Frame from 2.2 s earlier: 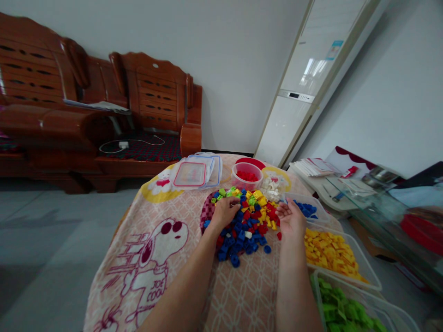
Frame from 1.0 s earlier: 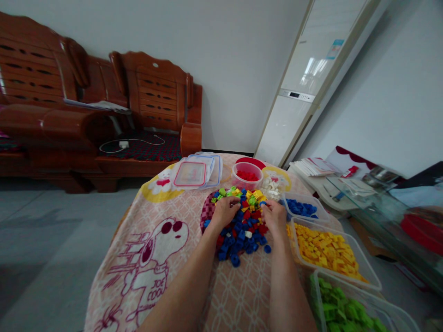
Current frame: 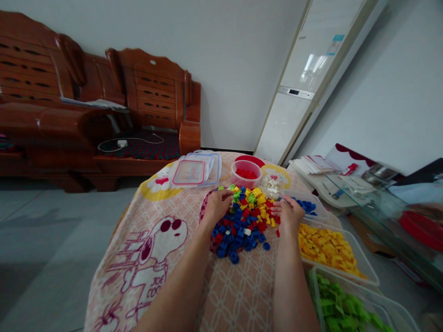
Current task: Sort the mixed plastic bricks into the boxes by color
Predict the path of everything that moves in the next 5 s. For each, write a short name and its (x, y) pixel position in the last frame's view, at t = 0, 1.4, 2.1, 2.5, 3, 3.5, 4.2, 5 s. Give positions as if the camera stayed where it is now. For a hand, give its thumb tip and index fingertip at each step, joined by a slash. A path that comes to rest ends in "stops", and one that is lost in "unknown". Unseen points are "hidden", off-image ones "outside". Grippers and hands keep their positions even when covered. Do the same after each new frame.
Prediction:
pile of mixed plastic bricks: (242, 221) (254, 218) (254, 213) (247, 212) (250, 215) (247, 211) (245, 211) (249, 214)
left hand: (231, 198)/(235, 194) (248, 230)/(252, 204) (259, 234)/(266, 224) (267, 261)/(275, 259) (262, 216)/(268, 210) (284, 243)/(285, 235) (271, 227)/(272, 225) (228, 197)/(229, 191)
right hand: (281, 200)/(281, 195) (284, 201)/(282, 195) (277, 203)/(272, 201) (275, 204)/(270, 203) (282, 202)/(277, 199) (292, 201)/(288, 197) (288, 201)/(284, 197) (266, 205)/(263, 207)

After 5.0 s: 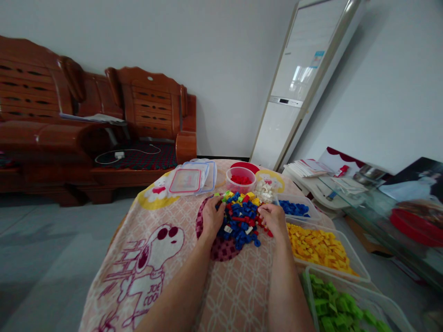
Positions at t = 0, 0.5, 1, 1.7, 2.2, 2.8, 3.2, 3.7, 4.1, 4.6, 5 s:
right hand: (259, 209)/(257, 211) (260, 206)/(260, 207) (286, 205)/(290, 201) (267, 214)/(263, 207) (267, 212)/(264, 211) (290, 204)/(297, 206) (272, 207)/(271, 208) (269, 221)/(266, 221) (278, 206)/(282, 201) (275, 205)/(274, 202) (263, 209)/(258, 206)

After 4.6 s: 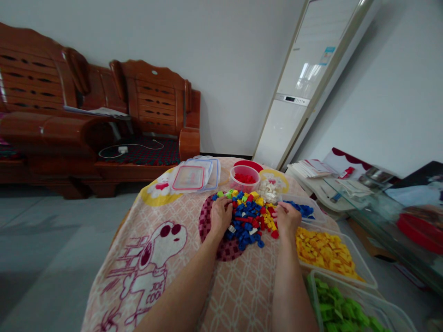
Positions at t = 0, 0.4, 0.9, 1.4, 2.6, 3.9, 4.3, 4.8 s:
small blue brick: hidden hidden hidden hidden hidden (262, 211) (272, 205) hidden
right hand: (279, 206)/(278, 202) (268, 209)/(262, 206) (268, 210)/(262, 206) (266, 210)/(262, 209) (266, 209)/(263, 210) (257, 209)/(258, 209) (271, 205)/(272, 205) (281, 204)/(281, 200)

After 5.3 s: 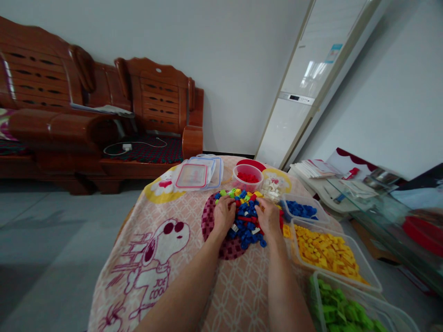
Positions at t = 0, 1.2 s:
right hand: (258, 206)/(254, 199) (273, 204)/(270, 203)

